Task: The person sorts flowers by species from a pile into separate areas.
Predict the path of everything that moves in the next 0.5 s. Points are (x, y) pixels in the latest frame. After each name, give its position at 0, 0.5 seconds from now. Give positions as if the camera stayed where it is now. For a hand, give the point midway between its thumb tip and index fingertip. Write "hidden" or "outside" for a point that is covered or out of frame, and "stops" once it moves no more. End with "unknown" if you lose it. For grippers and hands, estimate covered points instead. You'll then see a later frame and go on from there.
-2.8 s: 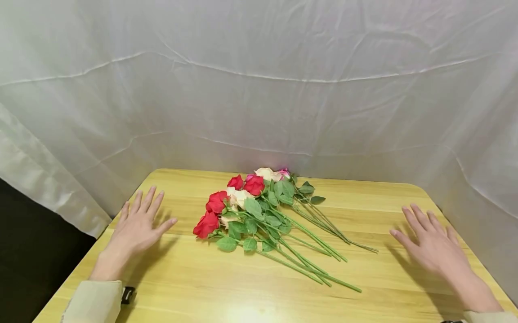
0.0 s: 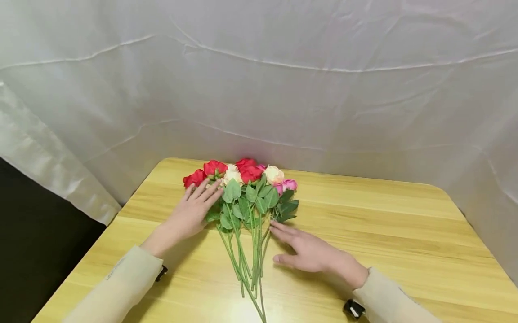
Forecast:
left hand: (218, 202) (228, 215)
right hand: (274, 240) (270, 229)

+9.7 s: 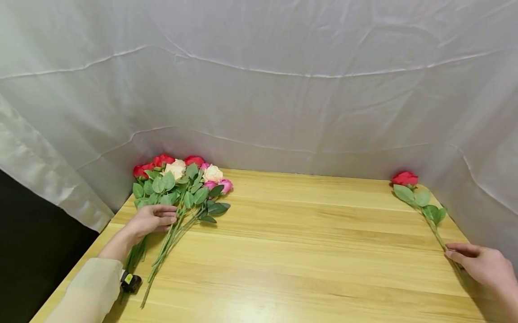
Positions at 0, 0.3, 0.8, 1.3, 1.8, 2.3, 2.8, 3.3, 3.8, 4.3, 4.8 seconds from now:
red rose, long stem: (180, 208) (180, 207) (181, 205) (188, 197) (204, 183) (235, 172) (259, 165) (263, 170) (265, 171) (276, 176) (315, 181)
left hand: (178, 214) (178, 211) (180, 211) (188, 210) (211, 205) (246, 194) (270, 187) (276, 188) (276, 190) (267, 193) (233, 196)
right hand: (449, 248) (450, 247) (452, 241) (439, 224) (398, 202) (342, 193) (300, 208) (288, 222) (288, 224) (303, 227) (342, 233)

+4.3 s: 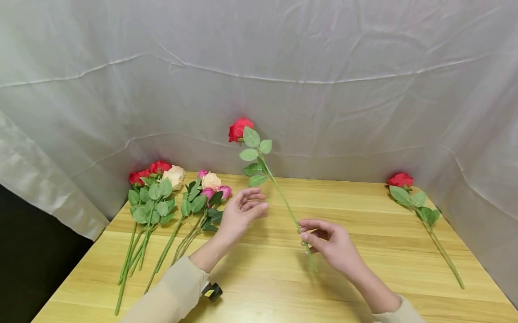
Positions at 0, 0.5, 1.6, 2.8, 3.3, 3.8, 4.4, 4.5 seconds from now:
red rose, long stem: (274, 180) (312, 185) (415, 214) hidden hidden (404, 222) stops
cream rose: (193, 205) (193, 205) (193, 205) (191, 206) (190, 205) (190, 204) (184, 199) (185, 198)
left hand: (265, 198) (231, 201) (182, 215) (175, 224) (176, 222) (177, 221) (178, 218) (179, 217)
right hand: (301, 231) (340, 236) (435, 266) unknown

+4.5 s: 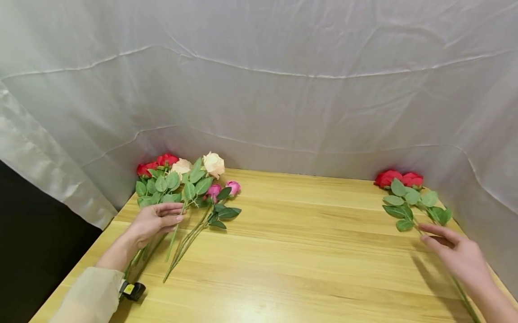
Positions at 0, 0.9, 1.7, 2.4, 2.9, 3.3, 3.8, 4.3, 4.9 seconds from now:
cream rose: (192, 191) (236, 177) (288, 178) (294, 178) (313, 176) (338, 183) (357, 201) (363, 217) (362, 217)
left hand: (185, 211) (237, 198) (289, 198) (297, 198) (290, 199) (264, 198) (218, 197) (193, 209) (195, 228)
right hand: (419, 229) (349, 208) (295, 226) (298, 227) (315, 227) (342, 233) (366, 249) (377, 252) (377, 251)

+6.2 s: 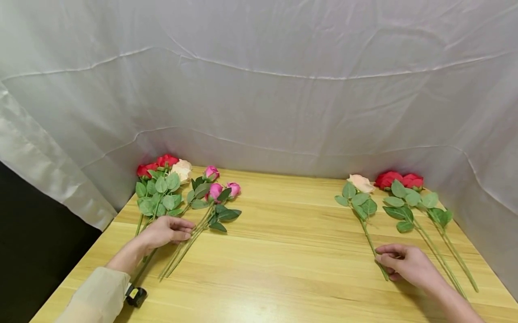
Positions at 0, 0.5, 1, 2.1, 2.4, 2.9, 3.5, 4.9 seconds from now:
pink rose, leafless stem: (194, 228) (196, 219) (209, 206) (281, 198) (283, 198) (284, 195) (305, 192) (312, 216)
left hand: (195, 232) (195, 223) (210, 206) (282, 200) (284, 202) (285, 202) (246, 191) (202, 219)
right hand: (377, 253) (378, 250) (364, 229) (280, 229) (280, 231) (283, 231) (305, 224) (318, 241)

